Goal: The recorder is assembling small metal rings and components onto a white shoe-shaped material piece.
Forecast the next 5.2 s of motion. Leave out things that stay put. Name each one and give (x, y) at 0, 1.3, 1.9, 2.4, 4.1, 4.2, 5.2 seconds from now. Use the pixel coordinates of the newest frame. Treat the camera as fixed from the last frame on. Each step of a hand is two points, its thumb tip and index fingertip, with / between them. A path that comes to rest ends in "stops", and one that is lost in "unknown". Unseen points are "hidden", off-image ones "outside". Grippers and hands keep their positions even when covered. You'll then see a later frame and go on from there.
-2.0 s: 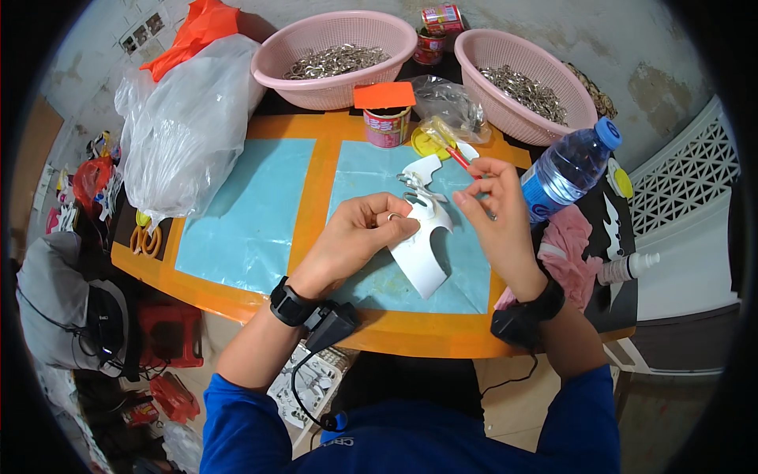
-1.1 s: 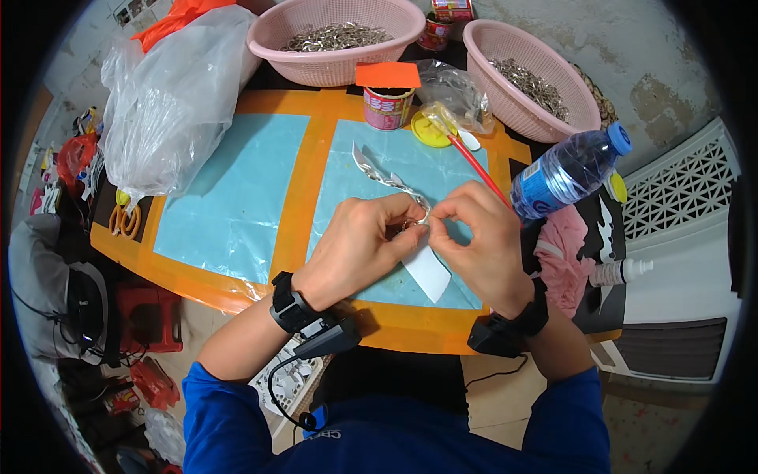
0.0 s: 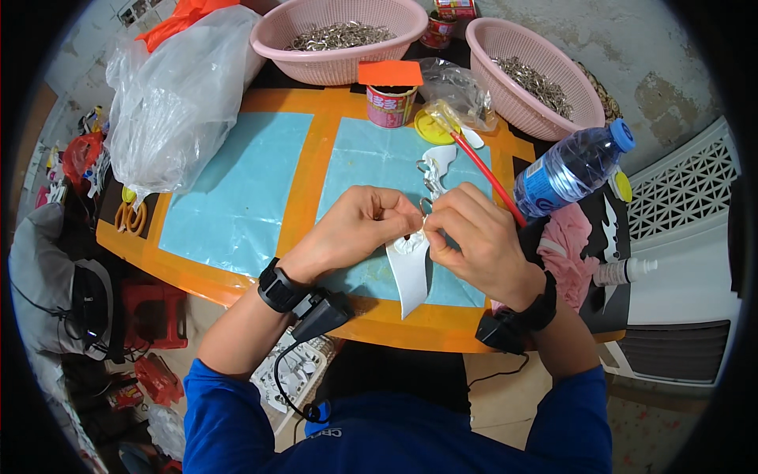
white shoe upper piece with metal rings: (424, 219) (434, 230) (439, 232) (436, 238) (425, 246) stops
left hand: (415, 222)/(418, 231) (421, 232)/(415, 237) (426, 241)/(422, 241) (421, 228)/(412, 236) (420, 241)/(418, 198) (418, 241)/(417, 199) (417, 235)/(417, 223)
right hand: (436, 225)/(443, 227) (436, 234)/(430, 184) (436, 236)/(435, 192) (437, 228)/(432, 193) (438, 222)/(434, 186) (439, 220)/(434, 184) (441, 217)/(425, 205)

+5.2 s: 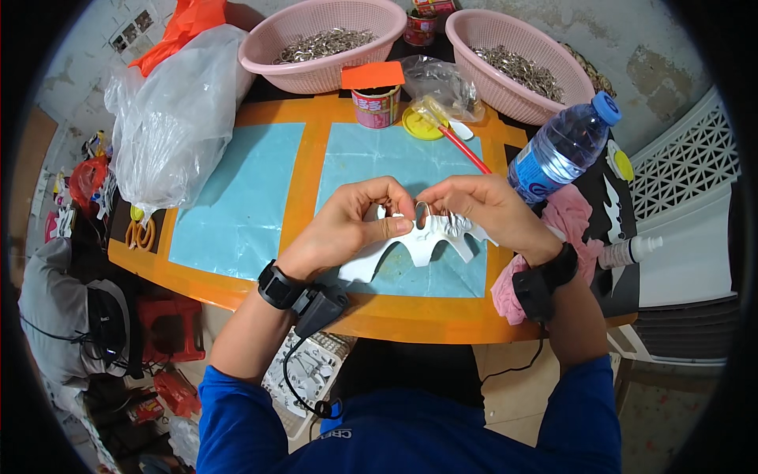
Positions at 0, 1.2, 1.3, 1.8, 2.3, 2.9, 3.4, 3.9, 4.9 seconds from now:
white shoe upper piece with metal rings: (424, 238) (420, 222) (426, 215) (432, 177) (413, 178) (404, 191) (400, 192) (409, 203) (423, 177)
left hand: (411, 230)/(410, 218) (380, 169)/(390, 161) (367, 150)/(393, 155) (419, 205)/(422, 189) (410, 198)/(412, 187) (408, 194)/(406, 192) (403, 196)/(408, 195) (381, 175)/(406, 179) (417, 202)/(409, 198)
right hand: (433, 210)/(417, 200) (434, 212)/(424, 201) (436, 204)/(431, 193) (460, 168)/(450, 167) (452, 174)/(431, 176) (421, 210)/(421, 192) (417, 216)/(414, 205) (424, 211)/(422, 202) (430, 195)/(421, 202)

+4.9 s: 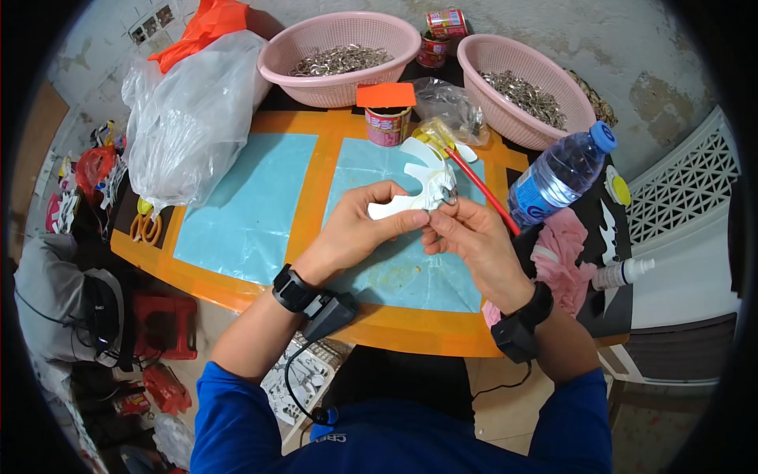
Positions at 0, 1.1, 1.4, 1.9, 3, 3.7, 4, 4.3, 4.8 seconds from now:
white shoe upper piece with metal rings: (429, 196) (411, 208) (413, 211) (406, 206) (416, 223) (416, 221) (415, 213) (414, 218) (401, 216)
left hand: (421, 219)/(414, 215) (412, 223)/(419, 213) (400, 200)/(419, 211) (414, 228)/(416, 214) (409, 223)/(416, 216) (412, 212)/(413, 223) (405, 212)/(416, 225) (410, 205)/(421, 215) (404, 212)/(417, 212)
right hand: (434, 213)/(425, 219) (418, 239)/(422, 239) (422, 235)/(425, 236) (414, 242)/(417, 238) (433, 219)/(422, 231) (428, 224)/(427, 229) (427, 227)/(426, 233) (425, 231)/(431, 230) (419, 237)/(423, 237)

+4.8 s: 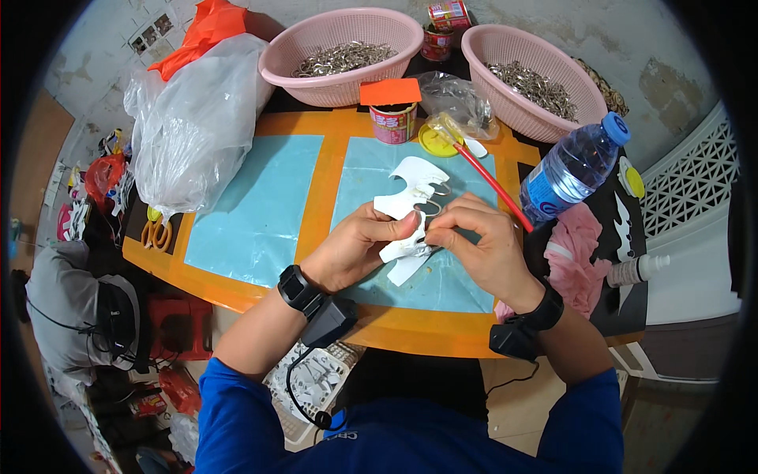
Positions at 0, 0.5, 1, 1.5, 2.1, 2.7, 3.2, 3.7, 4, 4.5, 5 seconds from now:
white shoe upper piece with metal rings: (410, 216) (430, 202) (427, 205) (427, 203) (412, 212) (412, 207) (421, 203) (416, 218) (420, 211) (414, 226) (406, 230)
left hand: (412, 211)/(427, 211) (424, 236)/(426, 214) (423, 224)/(434, 211) (420, 216)/(418, 210) (421, 224)/(424, 222) (425, 220)/(424, 222) (432, 215)/(428, 192) (422, 247)/(433, 223) (387, 212)/(415, 214) (416, 217)/(422, 220) (398, 226)/(431, 217)
right hand: (429, 236)/(434, 236) (447, 210)/(432, 218) (444, 217)/(430, 229) (438, 224)/(437, 224) (435, 237)/(442, 238) (445, 213)/(440, 211) (448, 208)/(444, 215) (441, 227)/(442, 245) (445, 215)/(438, 229) (434, 231)/(434, 239) (432, 237)/(432, 241)

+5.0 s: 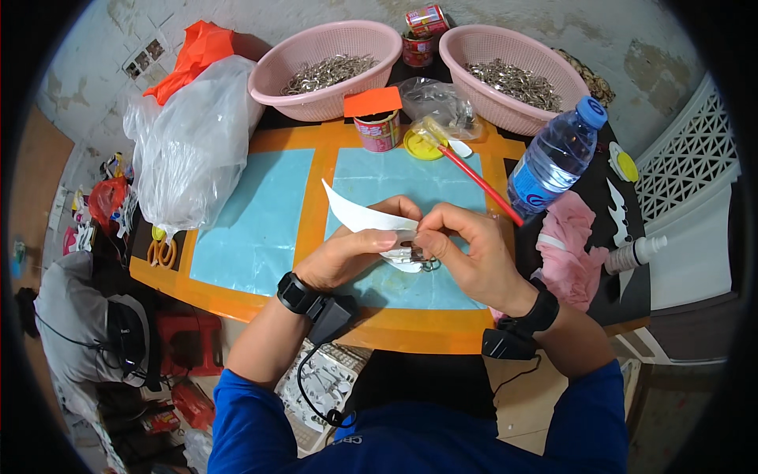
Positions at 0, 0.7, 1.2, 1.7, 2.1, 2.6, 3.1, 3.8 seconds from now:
white shoe upper piece with metal rings: (393, 232) (393, 233) (409, 220) (425, 208) (414, 211) (413, 213) (429, 207) (435, 187)
left hand: (384, 227)/(418, 218) (407, 221)/(410, 222) (372, 185)/(411, 191) (411, 217)/(417, 190) (421, 220)/(416, 183) (419, 218)/(414, 176) (387, 175)/(411, 191) (423, 244)/(424, 201)
right hand: (419, 237)/(421, 241) (417, 234)/(422, 235) (433, 204)/(428, 217) (461, 171)/(446, 184) (440, 193)/(431, 200) (439, 196)/(431, 208) (464, 171)/(452, 184) (484, 162)/(465, 169)

